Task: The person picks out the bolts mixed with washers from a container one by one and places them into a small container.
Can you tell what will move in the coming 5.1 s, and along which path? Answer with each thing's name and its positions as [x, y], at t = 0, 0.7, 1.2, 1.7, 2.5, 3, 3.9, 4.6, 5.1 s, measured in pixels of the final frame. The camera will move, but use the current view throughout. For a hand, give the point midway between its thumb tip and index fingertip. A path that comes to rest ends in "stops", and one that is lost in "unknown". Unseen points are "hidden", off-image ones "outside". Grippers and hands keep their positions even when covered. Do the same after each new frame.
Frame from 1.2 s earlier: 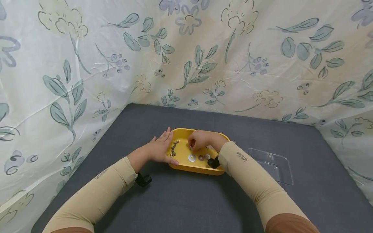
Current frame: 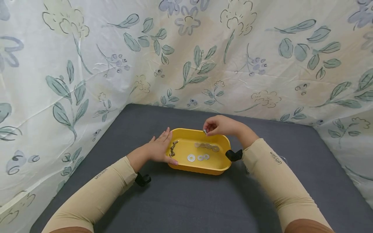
small metal bolt: [205, 132] [238, 127] [260, 137] [267, 147] [266, 155] [264, 156] [258, 159] stops
right hand: [207, 134] [237, 133] [258, 142] [268, 151] [269, 158] [268, 156] [266, 150] [240, 137] [218, 132]

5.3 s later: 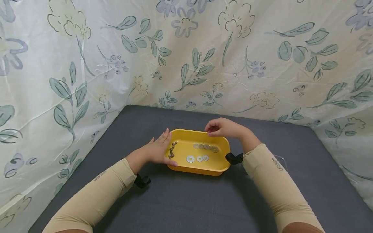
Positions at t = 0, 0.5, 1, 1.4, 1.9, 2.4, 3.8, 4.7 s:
small metal bolt: [175, 144] [175, 144] [175, 144] [175, 144] [174, 146] [174, 144] [174, 146] [184, 141]
right hand: [208, 135] [189, 138] [180, 144] [179, 146] [179, 150] [176, 146] [175, 149] [186, 143]

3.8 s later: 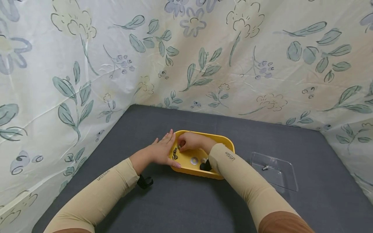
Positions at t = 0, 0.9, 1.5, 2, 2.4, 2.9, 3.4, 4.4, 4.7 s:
small metal bolt: [180, 147] [190, 142] [202, 138] [221, 136] [244, 138] [264, 149] [275, 157] [261, 175] [261, 175]
right hand: [180, 150] [191, 144] [203, 140] [223, 138] [244, 140] [265, 151] [276, 159] stops

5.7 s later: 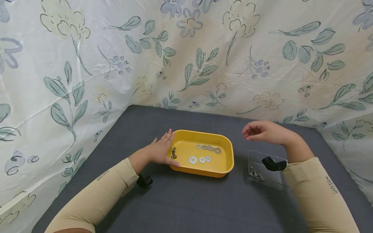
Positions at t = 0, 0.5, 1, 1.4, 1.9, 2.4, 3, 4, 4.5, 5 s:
small metal bolt: [174, 150] [174, 150] [174, 150] [174, 150] [174, 150] [174, 150] [173, 151] [175, 151] [177, 151] [186, 146]
right hand: [247, 138] [221, 134] [198, 137] [189, 138] [182, 144] [177, 149] [175, 151] [177, 152] [179, 150] [188, 146]

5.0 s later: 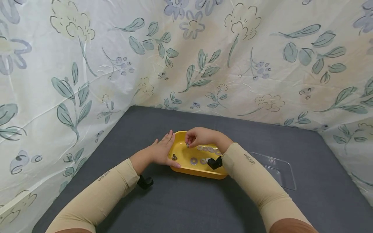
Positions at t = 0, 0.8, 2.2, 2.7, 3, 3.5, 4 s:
small metal bolt: [188, 146] [201, 140] [254, 155] [262, 158] [263, 160] [255, 166] [255, 166]
right hand: [189, 146] [204, 142] [256, 157] [264, 160] [265, 161] [264, 159] [263, 156]

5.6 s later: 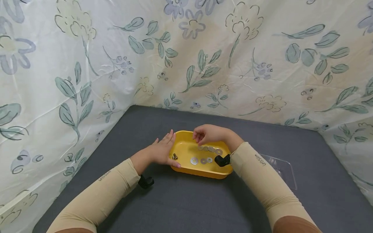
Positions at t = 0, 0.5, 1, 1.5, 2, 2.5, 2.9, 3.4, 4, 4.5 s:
small metal bolt: [175, 156] [175, 156] [175, 156] [175, 156] [175, 159] [175, 157] [178, 156] [180, 151] [202, 140] [228, 141]
right hand: [196, 143] [183, 152] [180, 161] [175, 162] [174, 163] [175, 160] [178, 157] [182, 152] [203, 143] [229, 142]

